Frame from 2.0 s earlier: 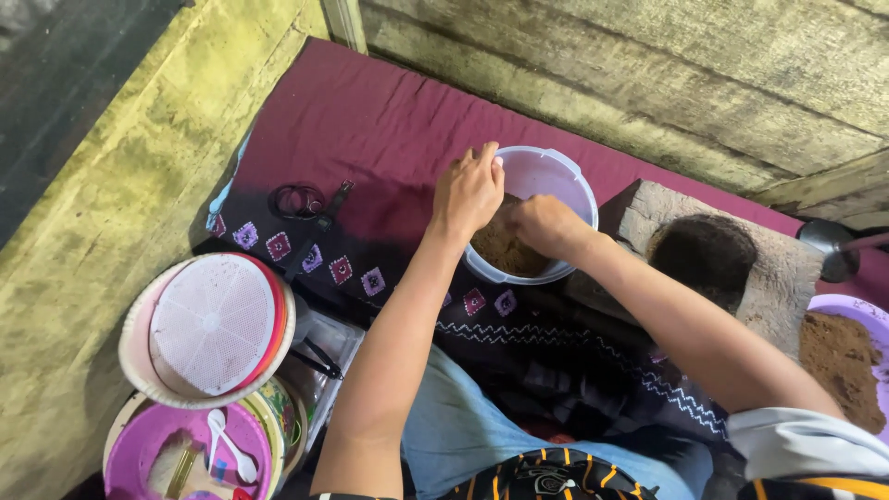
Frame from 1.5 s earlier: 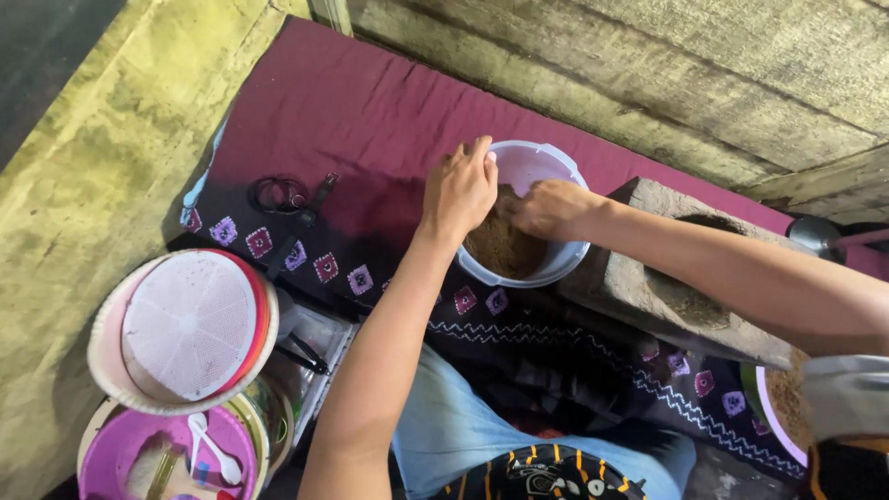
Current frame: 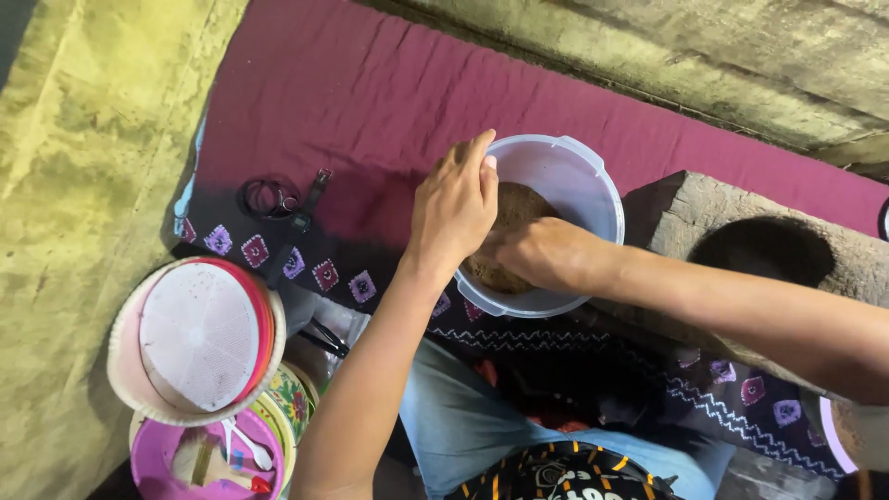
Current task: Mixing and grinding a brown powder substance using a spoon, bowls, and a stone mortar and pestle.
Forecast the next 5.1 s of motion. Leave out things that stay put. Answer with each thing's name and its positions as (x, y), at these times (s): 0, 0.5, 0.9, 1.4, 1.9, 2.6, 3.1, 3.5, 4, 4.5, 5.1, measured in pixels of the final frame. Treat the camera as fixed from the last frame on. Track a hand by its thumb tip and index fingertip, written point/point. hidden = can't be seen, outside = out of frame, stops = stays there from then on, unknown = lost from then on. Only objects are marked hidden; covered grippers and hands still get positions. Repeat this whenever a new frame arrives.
metal spoon: hidden (513, 254) (528, 208) (541, 192) (545, 202) (627, 212) (861, 288) (768, 309) (875, 306) (510, 207) (509, 216)
left hand: (487, 164)/(492, 135) (484, 162)/(492, 133) (485, 163)/(491, 133) (466, 177)/(475, 138) (433, 240)/(448, 203) (515, 195)/(526, 182) (727, 216)/(735, 212) (813, 291)/(791, 254) (701, 238)/(715, 202) (514, 197)/(520, 163) (468, 204)/(477, 168)
right hand: (505, 266)/(511, 270) (530, 255)/(520, 256) (544, 203)/(552, 207) (547, 183)/(543, 181) (567, 186)/(558, 181) (687, 192)/(673, 178) outside (795, 306)/(784, 296) outside (533, 203)/(529, 199) (519, 194)/(517, 188)

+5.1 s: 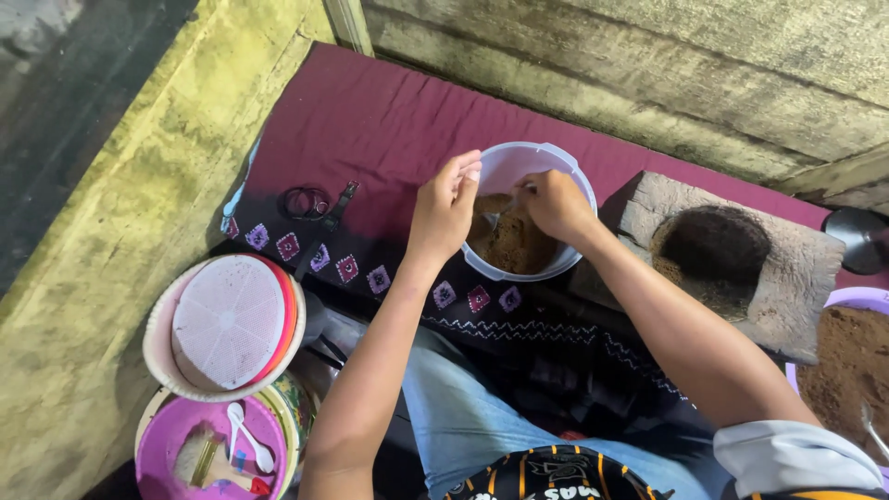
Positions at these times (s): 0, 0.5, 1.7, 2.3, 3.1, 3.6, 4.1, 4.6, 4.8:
metal spoon: (506, 210) (536, 192) (759, 286) (773, 257) (583, 219) (503, 203) (524, 200) (629, 205) (717, 226)
left hand: (473, 173)/(480, 151) (480, 174)/(486, 162) (728, 217)/(699, 230) (664, 186)/(673, 203) (507, 167)/(507, 187) (466, 162)/(484, 163) (469, 177)/(484, 176) (537, 175)/(548, 172) (612, 191)/(634, 194)
right hand: (513, 189)/(512, 188) (562, 172)/(552, 173) (771, 312)/(762, 297) (829, 270)/(824, 253) (520, 206)/(518, 205) (510, 196)/(518, 206) (537, 183)/(531, 181) (678, 186)/(659, 182) (780, 209)/(760, 199)

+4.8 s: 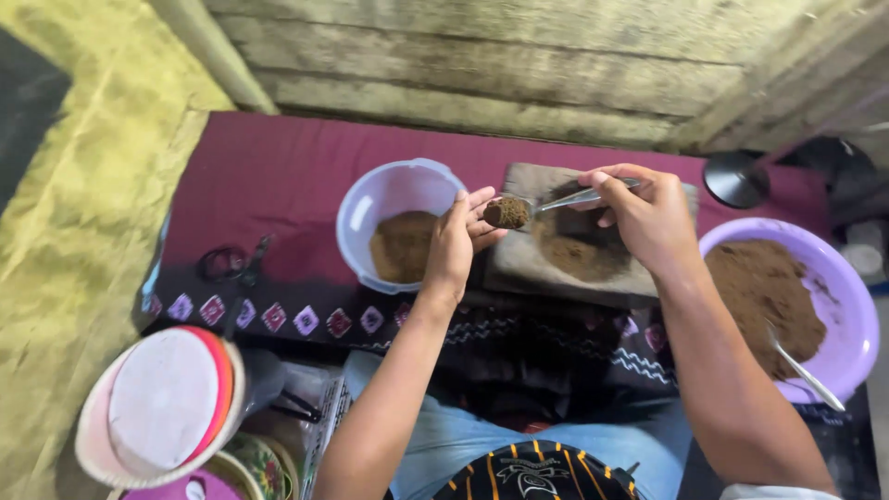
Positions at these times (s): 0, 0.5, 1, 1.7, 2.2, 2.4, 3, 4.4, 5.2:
metal spoon: (556, 204) (630, 224) (635, 226) (429, 231) (416, 248) (422, 226) (557, 194) (413, 230) (440, 237)
left hand: (461, 193)/(491, 191) (571, 180)/(582, 188) (564, 180)/(580, 160) (385, 184)/(394, 169) (358, 191)/(368, 178) (344, 198)/(356, 185) (462, 187)/(497, 190) (365, 243)/(368, 217) (652, 460)/(666, 417)
right hand: (597, 178)/(583, 172) (682, 218)/(665, 210) (685, 239)/(676, 222) (427, 222)/(432, 219) (404, 224)/(408, 222) (416, 199)/(418, 200) (589, 167)/(575, 167) (418, 210)/(420, 180) (650, 387)/(594, 371)

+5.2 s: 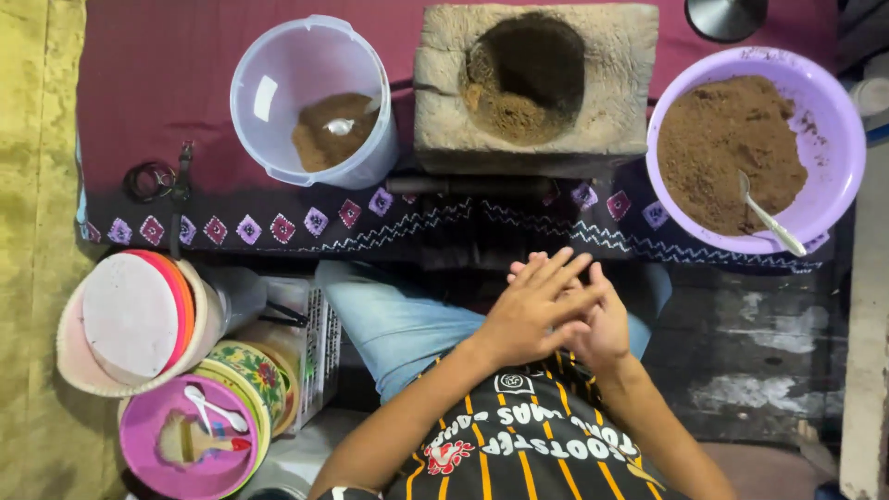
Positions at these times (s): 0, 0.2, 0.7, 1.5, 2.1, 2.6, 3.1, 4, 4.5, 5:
metal spoon: (768, 219) (768, 219) (768, 219) (768, 219) (768, 219) (753, 212) (779, 194) (600, 130) (575, 119) (570, 99)
dark cylindrical pestle: (469, 185) (469, 185) (469, 185) (469, 185) (474, 211) (590, 245) (607, 225) (493, 172) (479, 168) (472, 165)
left hand: (592, 332)/(607, 289) (490, 289)/(491, 268) (443, 252)/(458, 259) (429, 206)/(421, 182) (442, 240)/(428, 220) (568, 282)/(580, 273) (594, 276)/(590, 266) (466, 252)/(451, 223) (460, 236)/(456, 229) (449, 232)/(447, 231)
right hand: (596, 262)/(541, 253) (568, 285)/(562, 270) (591, 257)/(578, 270) (579, 274)/(573, 275) (722, 279)/(722, 279) (760, 228)/(767, 229) (785, 231)/(791, 223) (623, 175)/(616, 141) (597, 174)/(587, 134) (589, 150)/(580, 113)

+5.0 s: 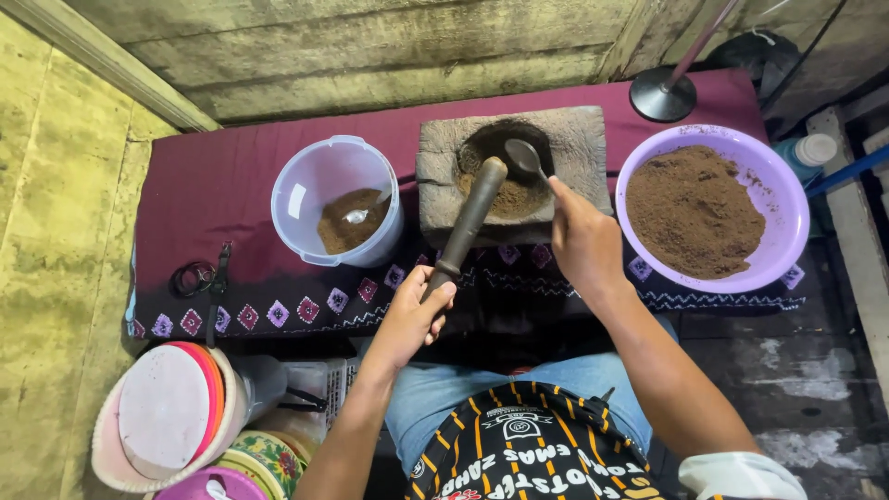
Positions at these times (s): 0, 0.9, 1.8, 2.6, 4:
metal spoon: (539, 171) (548, 173) (565, 173) (537, 184) (723, 257)
dark cylindrical pestle: (467, 229) (462, 225) (478, 189) (472, 187) (463, 214)
left hand: (451, 284)/(449, 284) (446, 281)/(437, 270) (466, 224)/(447, 210) (456, 193)/(447, 174) (504, 272)/(512, 253)
right hand: (561, 208)/(548, 180) (568, 213)/(556, 182) (585, 201)/(575, 176) (554, 201)/(543, 187) (559, 246)/(583, 208)

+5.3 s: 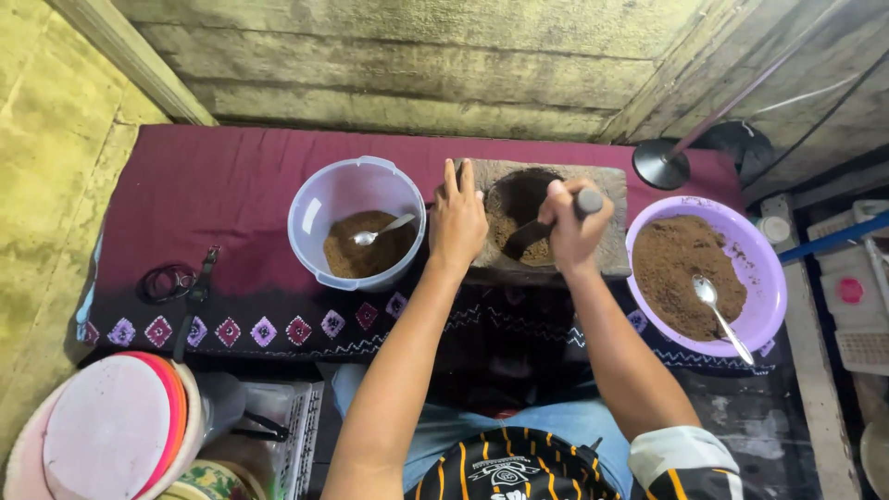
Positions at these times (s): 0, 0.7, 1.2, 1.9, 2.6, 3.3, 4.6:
dark cylindrical pestle: (551, 226) (603, 212) (633, 219) (567, 220) (599, 211) (563, 211) (600, 191)
right hand: (555, 183)/(552, 205) (613, 169)/(606, 199) (624, 181)/(619, 210) (572, 177)/(568, 207) (624, 180)/(619, 203) (576, 176)/(572, 202) (616, 177)/(620, 193)

